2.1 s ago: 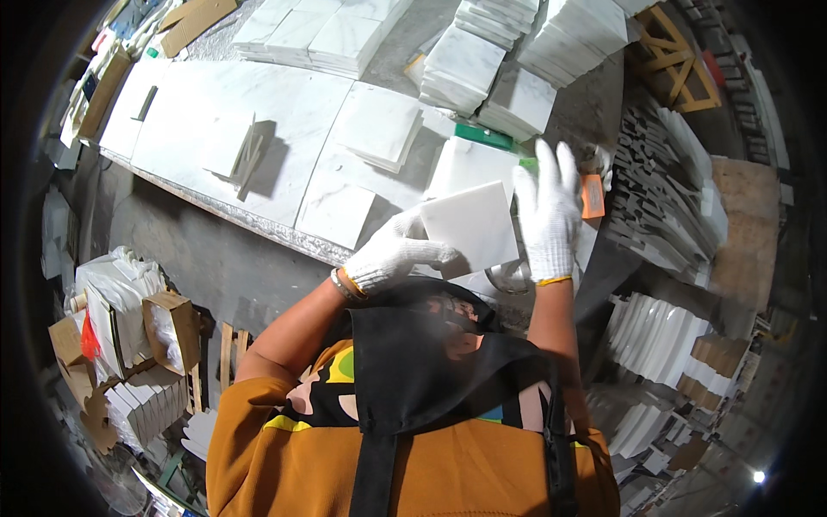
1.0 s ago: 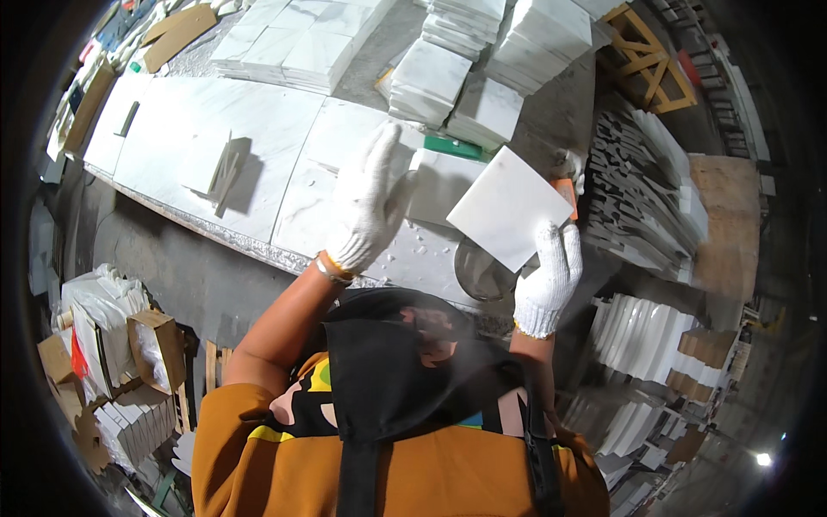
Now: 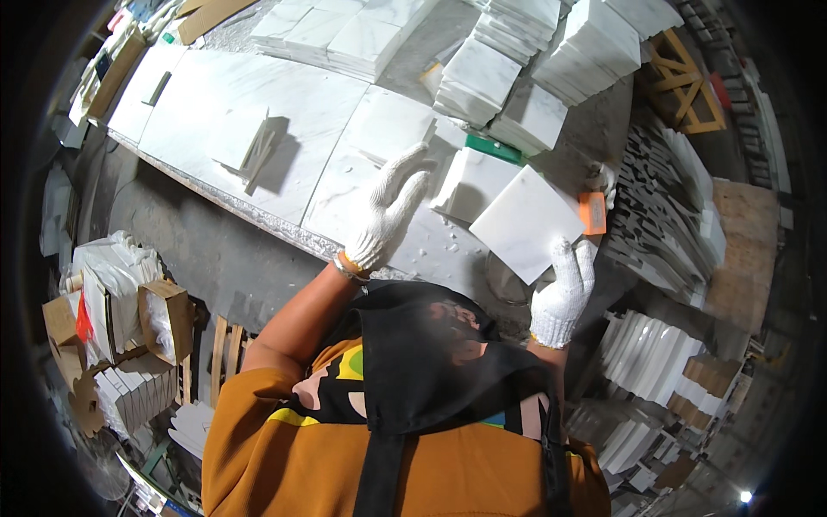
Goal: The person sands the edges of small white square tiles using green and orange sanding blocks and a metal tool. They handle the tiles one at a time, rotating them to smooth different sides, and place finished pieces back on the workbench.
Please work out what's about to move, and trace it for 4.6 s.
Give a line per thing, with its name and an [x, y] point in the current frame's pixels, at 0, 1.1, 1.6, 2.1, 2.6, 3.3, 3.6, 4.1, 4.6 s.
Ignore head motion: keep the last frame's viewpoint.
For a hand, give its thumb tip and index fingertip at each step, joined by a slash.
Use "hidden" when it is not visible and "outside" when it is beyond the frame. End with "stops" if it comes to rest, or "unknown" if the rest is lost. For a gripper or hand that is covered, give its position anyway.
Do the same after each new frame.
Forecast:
white square marble tile: [527, 224] [477, 264] [480, 264] [472, 234] [469, 208] [464, 200] [462, 197] [486, 202] [488, 198]
left hand: [426, 178]/[422, 145] [489, 222]/[496, 197] [485, 246]/[488, 232] [457, 205]/[460, 195] [441, 186]/[447, 177] [436, 181]/[441, 171] [434, 181]/[441, 169] [465, 190]/[463, 179] [469, 205]/[453, 160]
right hand: [551, 253]/[552, 238] [515, 251]/[507, 236] [518, 248]/[511, 238] [535, 246]/[519, 238] [498, 259]/[491, 260] [507, 269]/[506, 238] [510, 277]/[506, 255] [549, 247]/[562, 229] [535, 185]/[542, 184]

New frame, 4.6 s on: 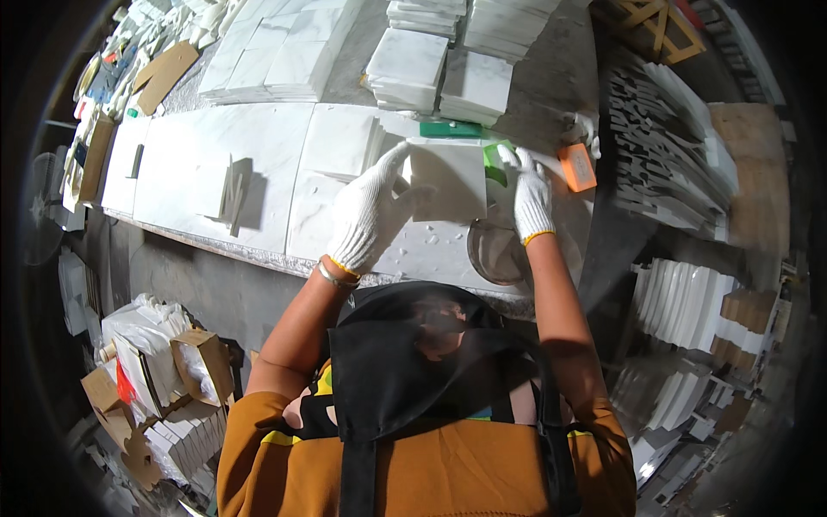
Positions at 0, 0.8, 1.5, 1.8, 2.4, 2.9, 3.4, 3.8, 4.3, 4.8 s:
white square marble tile: [446, 182] [450, 185] [450, 185] [450, 185] [450, 185] [450, 185] [449, 184] [441, 185] [438, 218] [447, 244]
light green sanding block: [496, 164] [503, 186] [499, 183] [496, 203] [501, 177] [514, 149] [503, 148] stops
left hand: [428, 195]/[402, 154] [451, 222]/[445, 147] [453, 221]/[444, 148] [452, 221]/[444, 148] [449, 219]/[446, 150] [450, 219]/[445, 147] [402, 220]/[395, 200] [433, 229]/[434, 231] [415, 227]/[421, 210] [437, 243]/[437, 224]
right hand: [507, 154]/[517, 151] [500, 197]/[512, 180] [492, 200]/[520, 165] [490, 220]/[515, 180] [494, 198]/[520, 161] [505, 163]/[530, 129] [480, 203]/[503, 177] [483, 202]/[496, 182] [481, 256]/[488, 239] [462, 206]/[491, 159]

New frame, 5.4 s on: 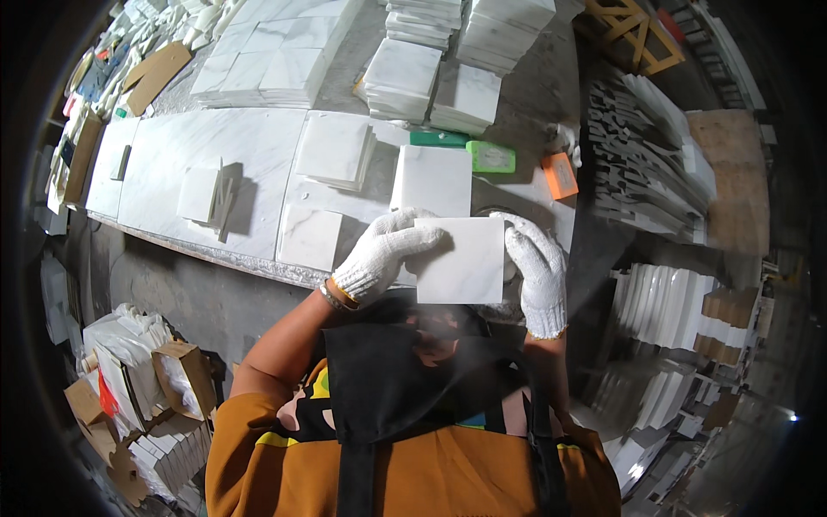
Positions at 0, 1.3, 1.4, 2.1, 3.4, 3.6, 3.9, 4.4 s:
white square marble tile: [460, 260] [454, 230] [453, 230] [449, 224] [403, 195] [432, 202] [437, 210] [437, 211]
left hand: [432, 236]/[437, 228] [420, 221]/[426, 215] [419, 221]/[426, 214] [413, 212]/[419, 209] [369, 194]/[377, 185] [396, 196]/[402, 189] [402, 205]/[406, 198] [401, 206]/[403, 194]
right hand: [508, 236]/[499, 217] [495, 248]/[502, 218] [500, 244]/[506, 214] [507, 250]/[494, 234] [528, 267]/[534, 258] [524, 285]/[538, 276] [513, 285]/[526, 270] [527, 276]/[526, 266]

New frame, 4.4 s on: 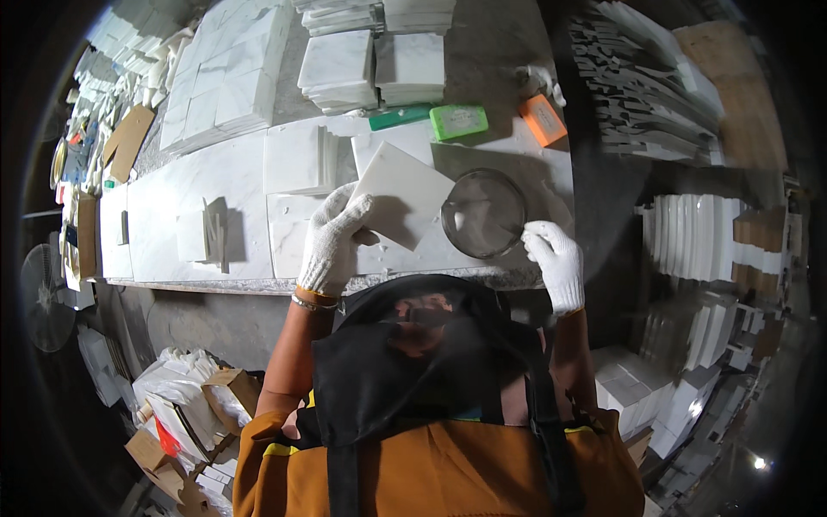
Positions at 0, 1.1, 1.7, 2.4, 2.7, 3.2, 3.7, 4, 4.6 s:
flat metal blade tool: [512, 233] [500, 211] [473, 193] [470, 193] [476, 199] [510, 232] stops
small white glue bottle: [554, 207] [554, 207] [554, 207] [554, 207] [554, 207] [554, 207] [554, 207] [561, 206] [495, 196]
right hand: [529, 237]/[527, 226] [528, 218]/[522, 208] [502, 198]/[499, 185] [502, 197]/[497, 186] [505, 204]/[500, 192] [521, 235]/[520, 230] [568, 205]/[578, 186] [560, 221]/[565, 204] [503, 213]/[503, 190]

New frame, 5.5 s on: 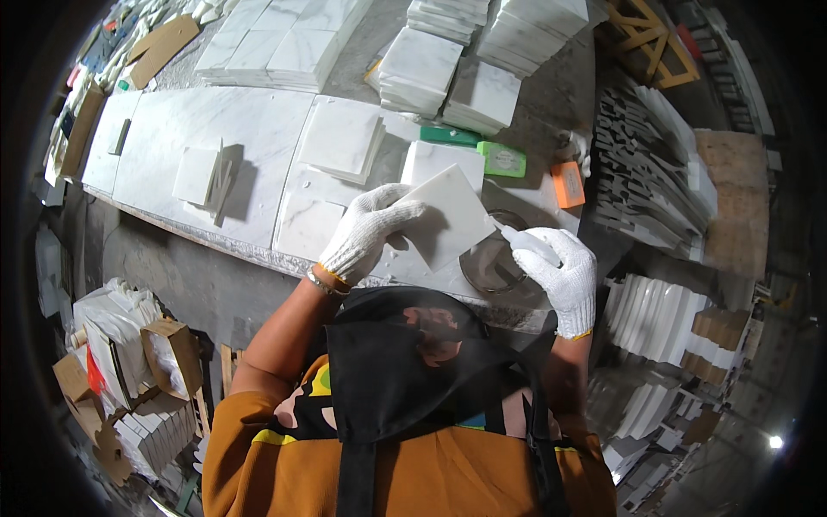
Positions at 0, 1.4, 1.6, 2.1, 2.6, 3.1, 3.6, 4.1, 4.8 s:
white square marble tile: [445, 218] hidden [445, 219] [445, 219] [445, 219] [444, 217] [439, 217] [451, 238] [479, 231]
flat metal blade tool: [505, 277] [505, 277] [505, 277] [505, 277] [505, 277] [505, 277] [511, 280] [514, 272] [530, 268]
small white glue bottle: [527, 243] [527, 242] [527, 242] [527, 241] [564, 253] [555, 277] [558, 270] stops
right hand: [521, 255]/[529, 235] [521, 255]/[530, 233] [522, 255]/[532, 233] [523, 254]/[533, 232] [562, 259]/[561, 238] [548, 280]/[557, 269] [515, 288]/[524, 277] [526, 283]/[524, 272] [539, 282]/[546, 269]

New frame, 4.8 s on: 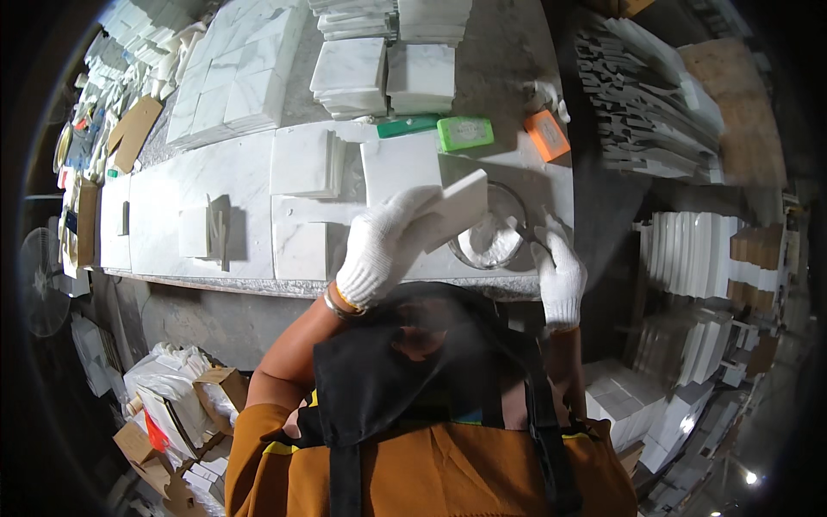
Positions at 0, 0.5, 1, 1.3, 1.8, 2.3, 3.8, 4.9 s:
white square marble tile: [447, 211] [406, 186] stops
flat metal blade tool: [525, 233] [477, 199] [433, 176] [437, 196] [431, 185] [419, 216] [433, 193] [496, 202]
left hand: [431, 219]/[429, 190] [392, 178]/[378, 142] [413, 230]/[388, 155] [412, 227]/[388, 157] [412, 229]/[389, 155] [410, 237]/[373, 158] [400, 240]/[378, 178] [408, 230]/[368, 154]
right hand: [540, 246]/[544, 229] [507, 211]/[506, 191] [464, 185]/[457, 170] [468, 208]/[461, 192] [465, 195]/[455, 179] [452, 232]/[444, 207] [469, 200]/[461, 187] [518, 219]/[513, 201]

